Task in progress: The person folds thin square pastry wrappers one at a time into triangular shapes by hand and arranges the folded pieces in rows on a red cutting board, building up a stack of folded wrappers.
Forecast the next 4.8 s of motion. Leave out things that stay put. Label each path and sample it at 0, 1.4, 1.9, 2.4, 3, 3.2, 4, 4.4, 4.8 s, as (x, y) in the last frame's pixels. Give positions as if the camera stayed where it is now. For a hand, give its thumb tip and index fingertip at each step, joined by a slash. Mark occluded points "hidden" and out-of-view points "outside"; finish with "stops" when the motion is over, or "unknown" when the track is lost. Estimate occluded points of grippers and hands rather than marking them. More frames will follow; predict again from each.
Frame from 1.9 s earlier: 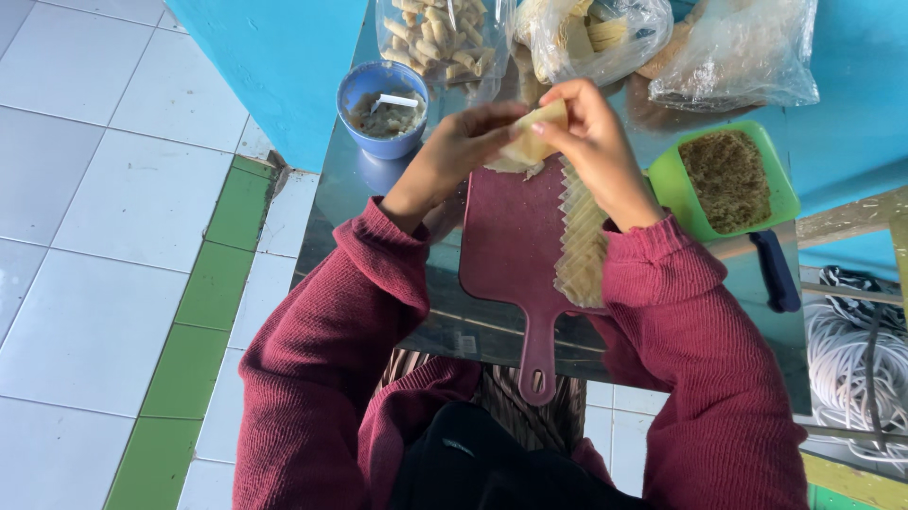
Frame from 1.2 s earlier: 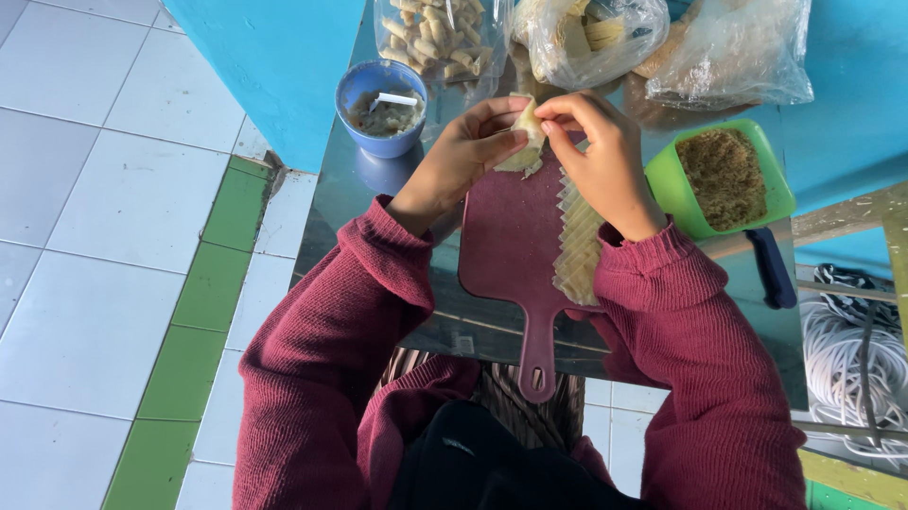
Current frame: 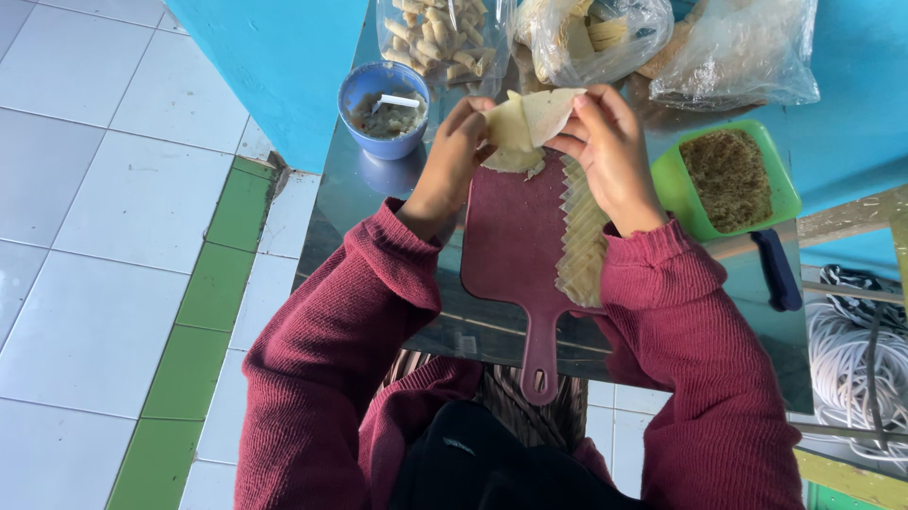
thin pale pastry wrapper: (549, 113) (509, 158) (508, 160) (510, 166) (513, 174) (513, 174) hidden hidden hidden
thin pale pastry wrapper: hidden hidden hidden (503, 176) (523, 139) (523, 137) (541, 134) (513, 158) (519, 144)
thin pale pastry wrapper: hidden hidden hidden hidden hidden hidden (491, 150) (477, 190) (472, 192)
left hand: (486, 115)/(497, 102) (495, 160)/(484, 139) (492, 157)/(482, 139) (511, 129)/(508, 124) (506, 139)/(516, 118) (510, 146)/(519, 111) (475, 130)/(493, 118) (504, 115)/(523, 144) (505, 144)/(517, 118)
right hand: (583, 97)/(571, 102) (522, 159)/(531, 139) (522, 159)/(531, 141) (523, 150)/(504, 153) (536, 147)/(534, 139) (534, 142)/(533, 132) (585, 110)/(575, 112) (547, 137)/(532, 134) (545, 139)/(541, 130)

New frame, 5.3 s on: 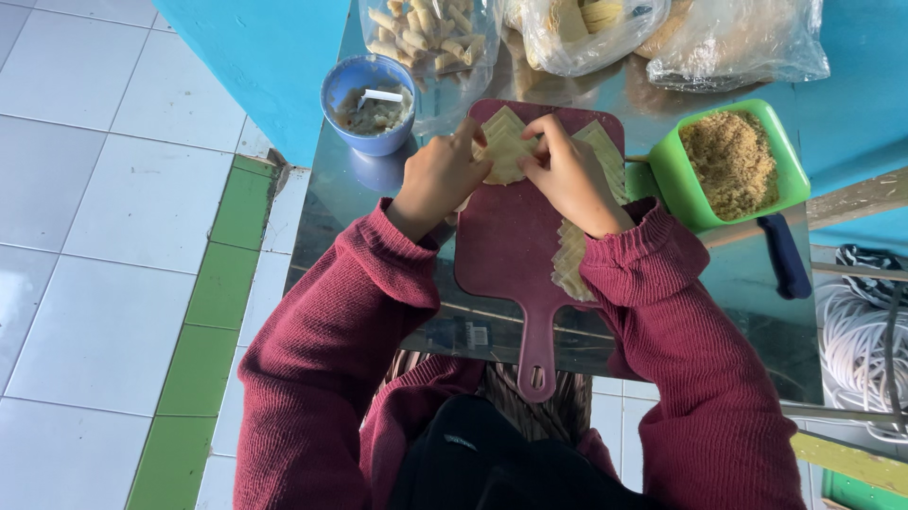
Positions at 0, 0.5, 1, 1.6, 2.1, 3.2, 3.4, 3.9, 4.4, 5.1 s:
thin pale pastry wrapper: (505, 159) (505, 163) (501, 164) (498, 171) (495, 176) hidden hidden hidden hidden hidden
thin pale pastry wrapper: hidden hidden hidden (489, 163) (507, 144) (506, 172) stops
stack of yellow pastry wrappers: hidden hidden hidden hidden hidden hidden hidden (570, 23) outside (486, 78)
left hand: (487, 161)/(477, 142) (488, 163)/(477, 147) (492, 155)/(463, 145) (491, 111)/(479, 117) (486, 143)/(482, 124) (485, 172)/(483, 151) (496, 165)/(485, 154) (496, 158)/(489, 152) (498, 148)/(496, 136) (461, 79)/(481, 68)
right hand: (521, 162)/(530, 136) (519, 166)/(527, 146) (524, 163)/(530, 145) (502, 168)/(499, 166) (527, 144)/(523, 128) (527, 161)/(533, 153) (575, 66)/(574, 69) (551, 7)/outside outside (582, 100)/(556, 120)

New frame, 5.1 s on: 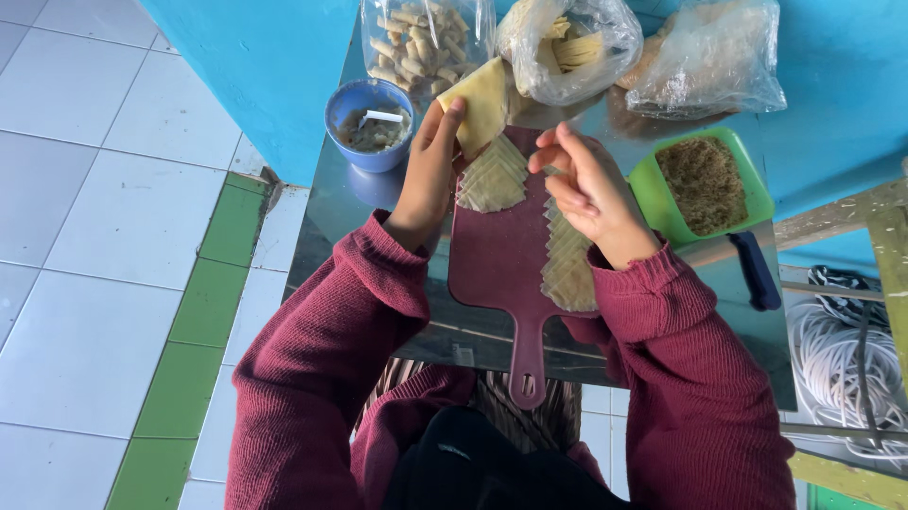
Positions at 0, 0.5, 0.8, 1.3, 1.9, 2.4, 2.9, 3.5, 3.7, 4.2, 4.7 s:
stack of yellow pastry wrappers: (478, 103) (507, 126) (524, 147) (522, 161) (530, 176) (507, 143) (503, 141) (508, 144) (504, 147) (488, 172) (466, 213)
thin pale pastry wrapper: hidden hidden hidden hidden hidden hidden hidden hidden (515, 161) (563, 132) (511, 163)
left hand: (455, 104)/(473, 94) (491, 127)/(496, 125) (513, 151)/(500, 149) (514, 165)/(503, 157) (521, 166)/(508, 171) (488, 155)/(511, 131) (494, 152)/(508, 135) (506, 166)/(518, 147) (504, 168)/(516, 150) (469, 137)/(498, 147) (500, 170)/(516, 159)
right hand: (567, 126)/(543, 143) (558, 133)/(535, 156) (622, 368)/(597, 333) (667, 383)/(660, 351) (561, 332)/(532, 290) (507, 175)/(513, 155) (510, 171)/(515, 161) (522, 158)/(523, 153) (530, 150)/(525, 148) (593, 114)/(583, 111) (538, 149)/(522, 139)

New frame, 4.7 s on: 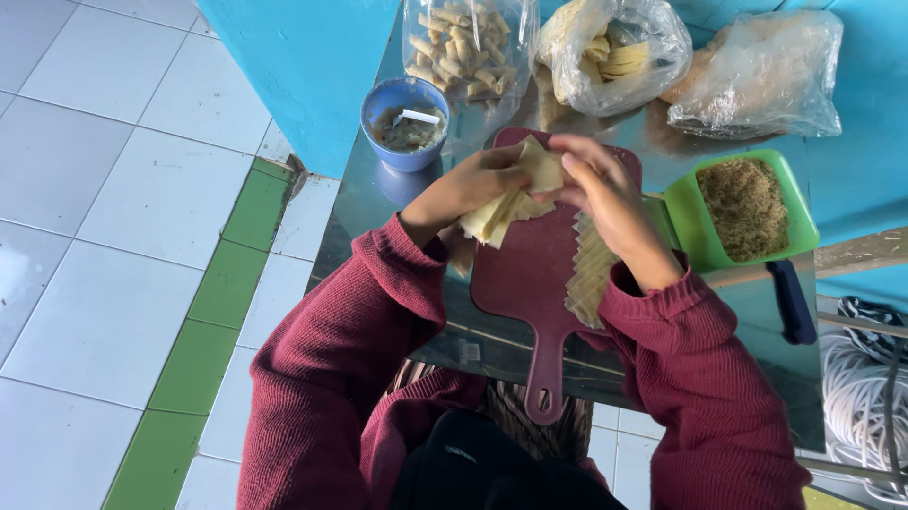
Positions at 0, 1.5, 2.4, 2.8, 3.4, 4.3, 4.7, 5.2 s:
stack of yellow pastry wrappers: (490, 217) (464, 241) (557, 163) (554, 151) (555, 153) (537, 162) (549, 160) (531, 176)
thin pale pastry wrapper: (541, 170) (526, 204) (532, 215) stops
thin pale pastry wrapper: hidden hidden hidden hidden hidden (550, 161) (554, 175) (572, 165)
left hand: (528, 175)/(545, 166) (503, 207)/(503, 199) (540, 174)/(552, 163) (535, 175)/(548, 145) (542, 180)/(549, 158) (535, 165)/(534, 155) (538, 165)/(547, 157) (519, 168)/(525, 159)
right hand: (569, 157)/(554, 146) (543, 207)/(554, 187) (562, 175)/(566, 163) (544, 188)/(555, 173) (557, 178)/(562, 172) (559, 184)/(558, 167) (560, 176)/(562, 168) (603, 150)/(600, 147)

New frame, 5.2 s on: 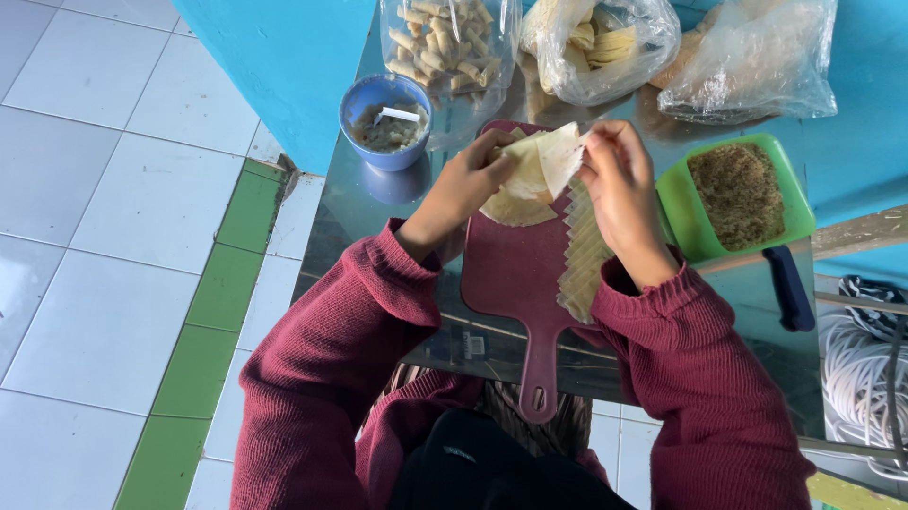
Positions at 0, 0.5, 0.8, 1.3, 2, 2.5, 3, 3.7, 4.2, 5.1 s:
stack of yellow pastry wrappers: (522, 169) (476, 210) (482, 220) (457, 239) (449, 243) (507, 195) (526, 162) (527, 169) (481, 220) (453, 249)
thin pale pastry wrapper: (560, 157) (597, 145) (534, 173) (520, 203) (519, 214) (518, 223) (518, 223) (518, 223) (518, 223) hidden
thin pale pastry wrapper: hidden hidden hidden hidden hidden hidden hidden (547, 172) (547, 169) (512, 225)
left hand: (510, 161)/(516, 151) (502, 152)/(536, 160) (520, 168)/(536, 161) (498, 197)/(494, 180) (491, 217)/(488, 208) (496, 167)/(506, 144) (521, 166)/(532, 158) (519, 168)/(523, 162) (510, 158)/(537, 181) (492, 218)/(495, 199)
right hand: (593, 139)/(590, 137) (628, 123)/(620, 117) (562, 157)/(560, 149) (544, 212)/(546, 207) (535, 219)/(551, 204) (516, 210)/(521, 167) (541, 180)/(545, 170) (564, 164)/(557, 161) (580, 159)/(569, 158) (529, 221)/(540, 207)

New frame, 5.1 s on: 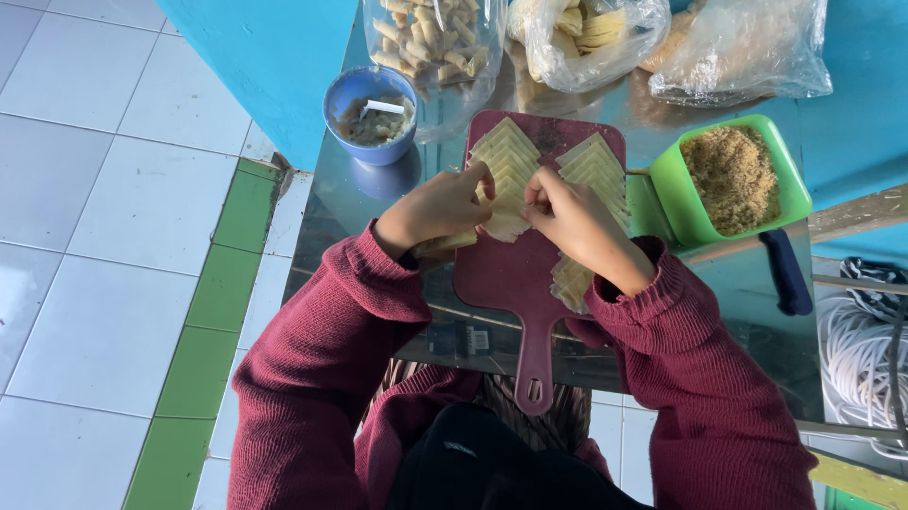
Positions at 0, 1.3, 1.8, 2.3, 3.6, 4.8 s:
stack of yellow pastry wrappers: (448, 242) (444, 242) (517, 170) (518, 157) (457, 218) (440, 248)
thin pale pastry wrapper: hidden hidden hidden hidden (525, 182) (508, 226)
left hand: (487, 210)/(489, 191) (491, 212)/(486, 207) (505, 161)/(514, 133) (502, 155)/(513, 150) (510, 170)/(519, 170) (481, 227)/(487, 219)
right hand: (523, 212)/(535, 197) (527, 214)/(536, 200) (523, 191)/(521, 167) (527, 186)/(535, 164) (559, 158)/(554, 138) (522, 225)/(528, 207)

